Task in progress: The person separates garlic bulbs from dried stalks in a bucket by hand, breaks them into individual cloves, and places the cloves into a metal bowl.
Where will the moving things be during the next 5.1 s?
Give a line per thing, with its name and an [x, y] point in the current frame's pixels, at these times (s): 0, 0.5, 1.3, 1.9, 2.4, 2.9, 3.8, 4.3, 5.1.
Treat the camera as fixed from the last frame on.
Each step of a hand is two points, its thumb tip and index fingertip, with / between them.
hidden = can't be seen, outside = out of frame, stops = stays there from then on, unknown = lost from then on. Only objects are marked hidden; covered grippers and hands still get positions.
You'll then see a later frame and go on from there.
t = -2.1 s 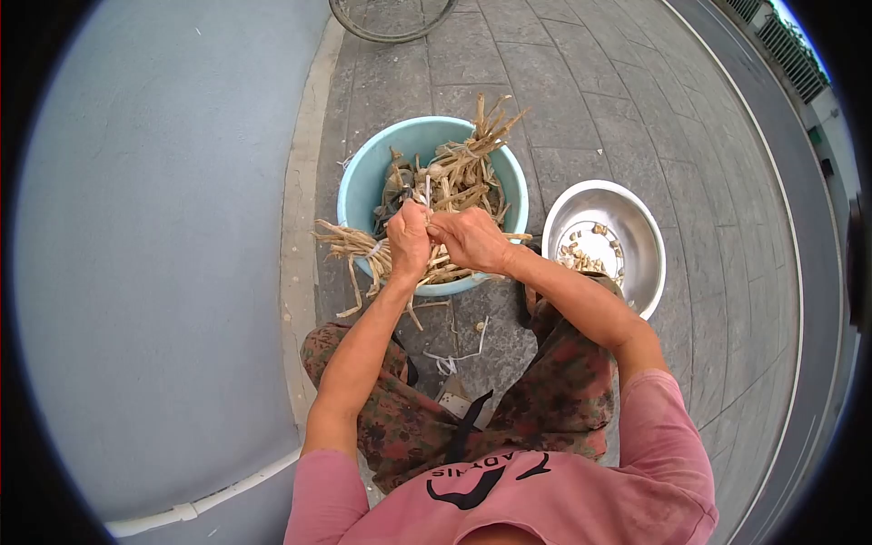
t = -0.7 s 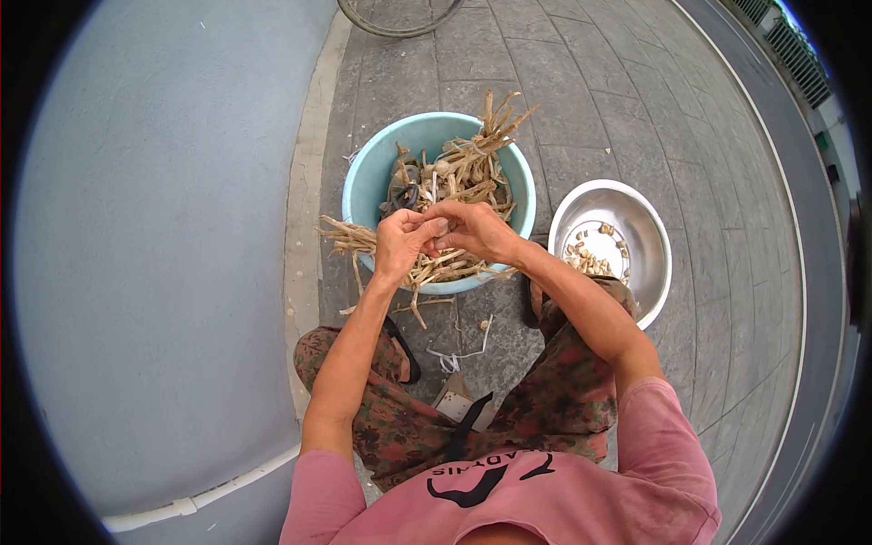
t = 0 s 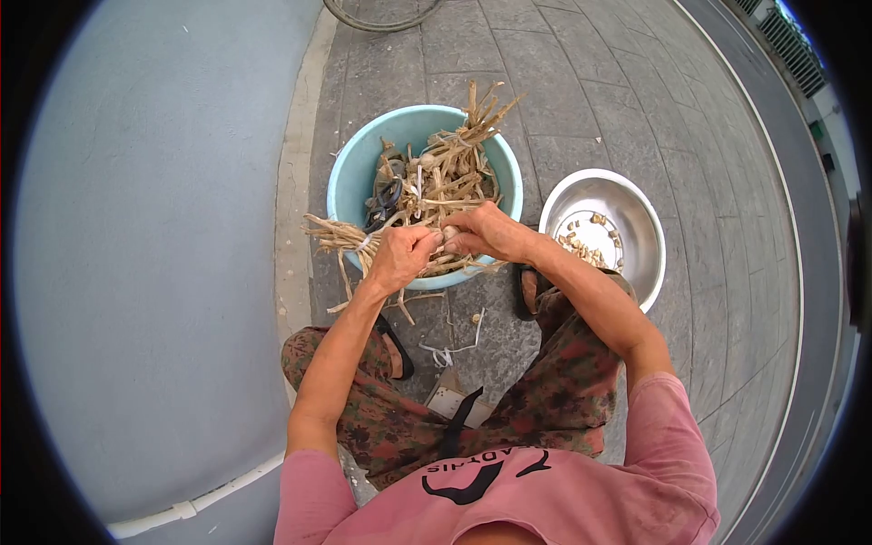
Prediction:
tied bunch of garlic with dried stalks: [458, 147] [458, 147] [467, 142] [463, 175] [470, 186] [481, 187] [476, 164] stops
garlic bulb: hidden hidden hidden [428, 209] [433, 225] [392, 197] [418, 216] [352, 202] [365, 209]
left hand: [437, 235]/[426, 254] [436, 241]/[430, 218] [437, 241]/[434, 230] [434, 211]/[423, 183] [434, 244]/[432, 219] [406, 194]/[408, 192] [417, 211]/[427, 200] [349, 197]/[349, 190] [362, 205]/[364, 193]
right hand: [454, 244]/[449, 228] [560, 180]/[557, 183] [439, 159]/[437, 159] [452, 208]/[437, 197] [449, 230]/[444, 223] [446, 174]/[448, 189] [440, 180]/[425, 163] [398, 239]/[393, 236] [409, 227]/[407, 221]

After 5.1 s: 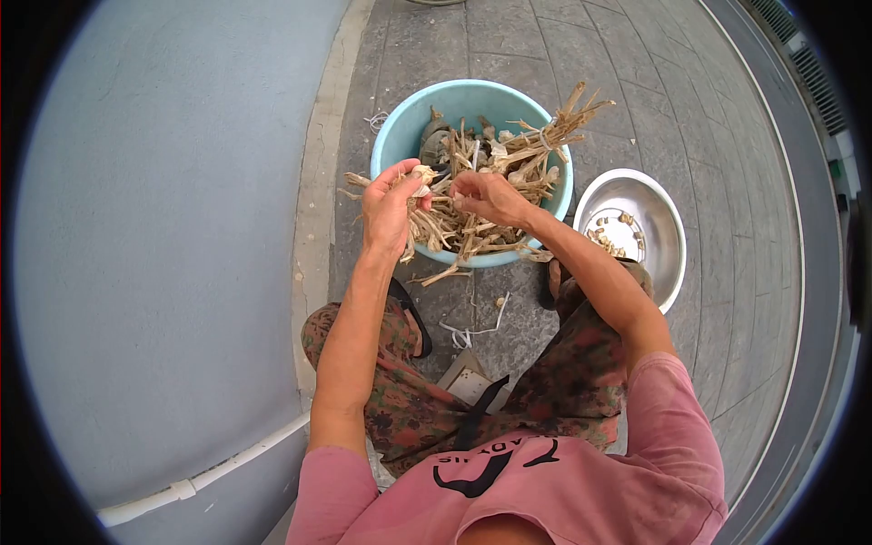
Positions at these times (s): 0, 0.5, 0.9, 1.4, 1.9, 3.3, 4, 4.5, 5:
garlic bulb: [421, 178] [486, 188] [478, 180] [495, 191] [525, 182] hidden hidden hidden hidden
garlic bulb: hidden hidden hidden hidden hidden hidden [479, 184] [461, 148] [453, 171]
left hand: [420, 174]/[421, 162] [486, 192]/[480, 186] [471, 168]/[481, 158] [497, 201]/[494, 171] [491, 206]/[495, 195] [478, 192]/[481, 184] [482, 190]/[478, 178] [448, 138]/[465, 152] [452, 159]/[463, 151]
right hand: [459, 203]/[458, 196] [496, 183]/[482, 182] [517, 165]/[509, 168] [508, 189]/[506, 177] [530, 162]/[511, 168] [498, 173]/[494, 168] [487, 189]/[493, 187] [475, 146]/[474, 160] [493, 150]/[487, 144]

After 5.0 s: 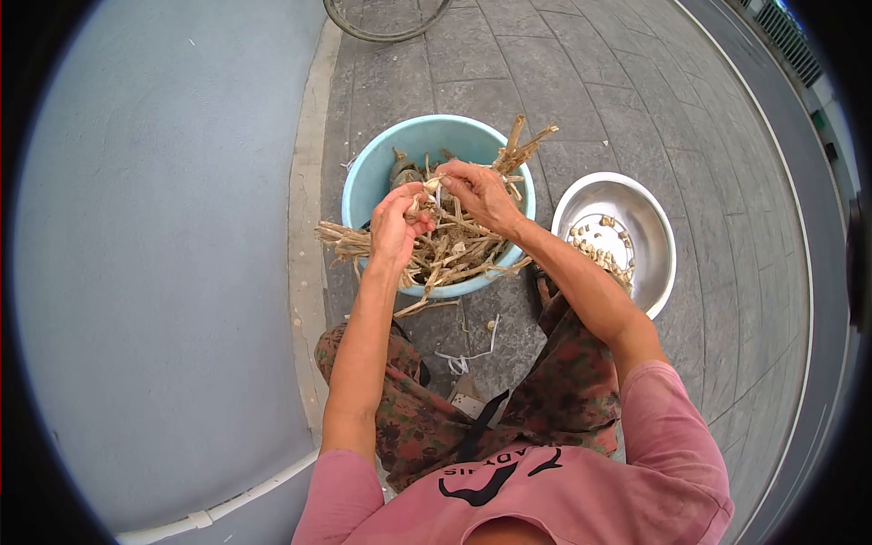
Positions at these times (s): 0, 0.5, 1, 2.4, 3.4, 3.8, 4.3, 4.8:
tied bunch of garlic with dried stalks: [493, 176] [494, 177] [484, 165] [484, 165] [480, 166] [481, 178] [499, 193] [499, 195]
garlic bulb: [414, 206] [426, 217] [428, 212] [513, 180] hidden hidden hidden hidden
garlic bulb: hidden hidden hidden hidden [452, 188] [450, 221] [430, 192] [394, 198]
left hand: [411, 195]/[421, 186] [438, 206]/[436, 209] [442, 214]/[433, 192] [443, 234]/[447, 231] [452, 216]/[436, 191] [453, 226]/[445, 222] [421, 188]/[436, 192] [392, 190]/[399, 189]
right hand: [444, 181]/[440, 177] [452, 186]/[451, 181] [450, 185]/[434, 196] [517, 170]/[505, 179] [474, 183]/[468, 177] [465, 219]/[457, 214] [448, 185]/[446, 197] [443, 200]/[453, 208]

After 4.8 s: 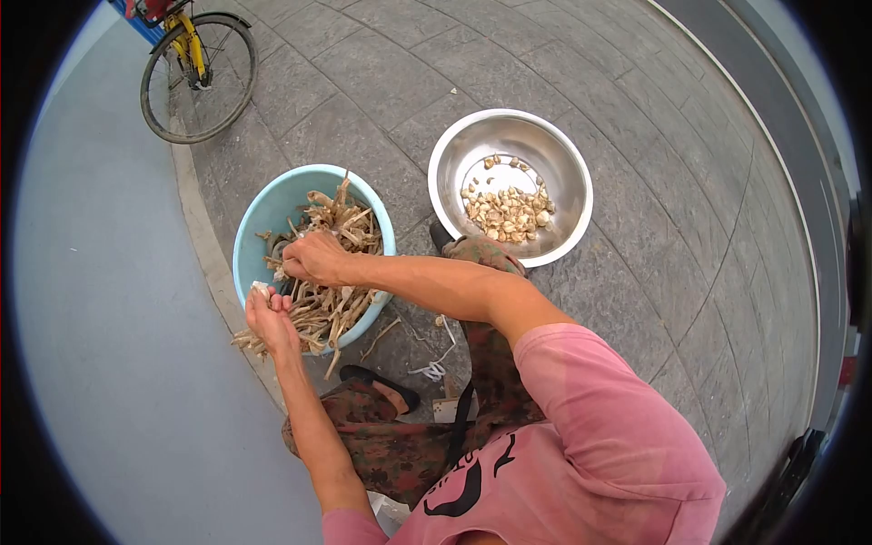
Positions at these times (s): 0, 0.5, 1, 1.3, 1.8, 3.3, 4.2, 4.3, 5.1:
tied bunch of garlic with dried stalks: [338, 229] [315, 215] [315, 215] [315, 215] [315, 215] [315, 215] [315, 215] [315, 215] [305, 187]
garlic bulb: [260, 290] [281, 290] [315, 285] [312, 286] [307, 277] [310, 257] [423, 186] hidden hidden
left hand: [254, 286]/[260, 280] [265, 290]/[280, 295] [312, 297]/[321, 307] [311, 299]/[316, 308] [315, 289]/[317, 296] [327, 295]/[312, 282] [305, 285]/[309, 278] [307, 286]/[306, 276] [291, 290]/[281, 277]
right hand: [291, 269]/[305, 270] [290, 299]/[278, 278] [324, 294]/[305, 285] [320, 291]/[306, 282] [302, 274]/[311, 271] [300, 236]/[301, 261] [415, 187]/[422, 188] [420, 187]/[420, 182] [304, 175]/[295, 179]

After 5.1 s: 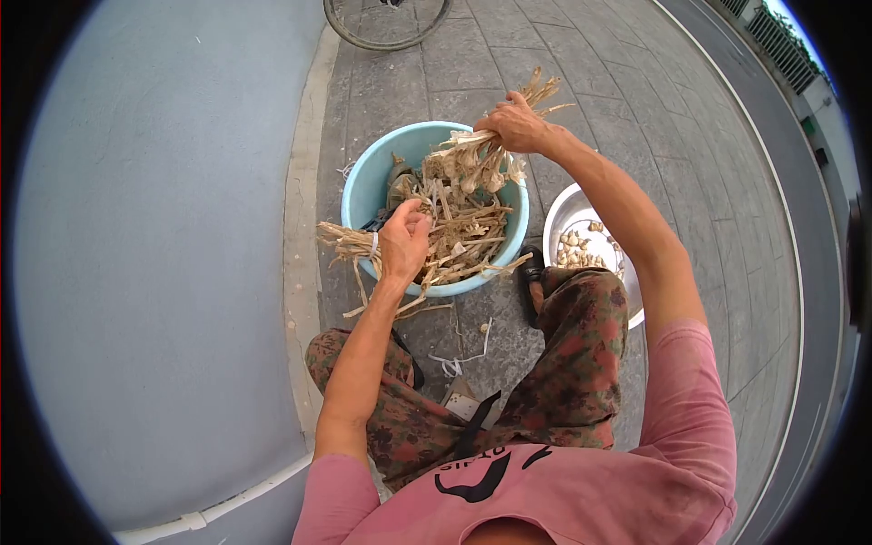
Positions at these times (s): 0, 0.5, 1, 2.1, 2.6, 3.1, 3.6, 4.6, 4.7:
tied bunch of garlic with dried stalks: [484, 147] [456, 205] [464, 202] [485, 198] [489, 194] [469, 202] [476, 195] stops
garlic bulb: hidden hidden hidden [436, 215] [447, 221] [412, 201] [436, 208] [452, 215] [451, 214]
left hand: [425, 220]/[418, 203] [386, 235]/[387, 225] [434, 242]/[432, 239] [437, 211]/[427, 211] [435, 198]/[448, 207] [406, 201]/[423, 193] [423, 209]/[431, 211] [454, 228]/[453, 242] [456, 232]/[453, 247]
right hand: [493, 138]/[482, 136] [473, 193]/[454, 192] [475, 236]/[469, 236] [443, 220]/[445, 219] [448, 195]/[460, 210] [445, 199]/[437, 187] [443, 210]/[431, 204] [444, 217]/[443, 218] [440, 220]/[449, 207]

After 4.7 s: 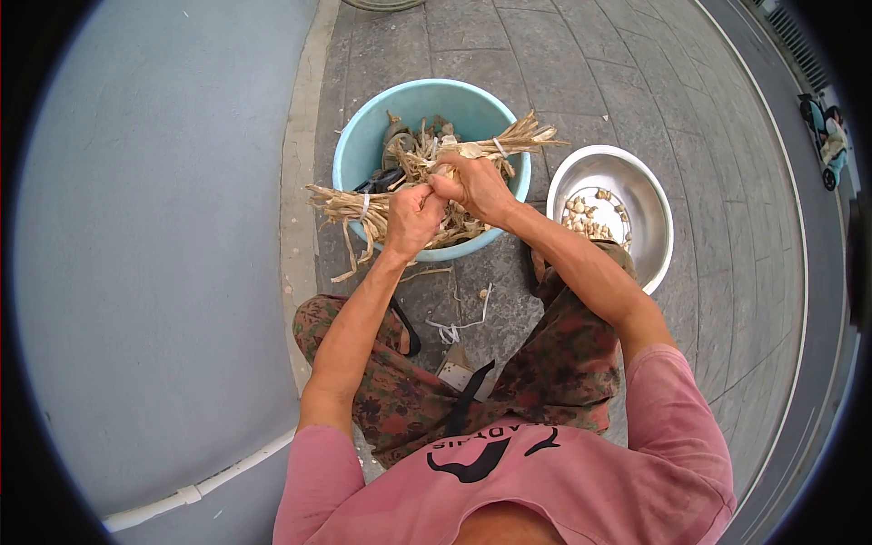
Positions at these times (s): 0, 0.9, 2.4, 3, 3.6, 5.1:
garlic bulb: [443, 174] [431, 175] [442, 182] [433, 187] [418, 191] [435, 189]
left hand: [448, 193]/[446, 210] [424, 181]/[430, 162] [447, 201]/[432, 170] [432, 193]/[436, 178] [426, 188]/[421, 175] [431, 193]/[435, 181]
right hand: [430, 180]/[442, 166] [450, 180]/[439, 168] [447, 161]/[445, 171] [449, 178]/[434, 177] [459, 158]/[451, 165] [445, 174]/[445, 184]

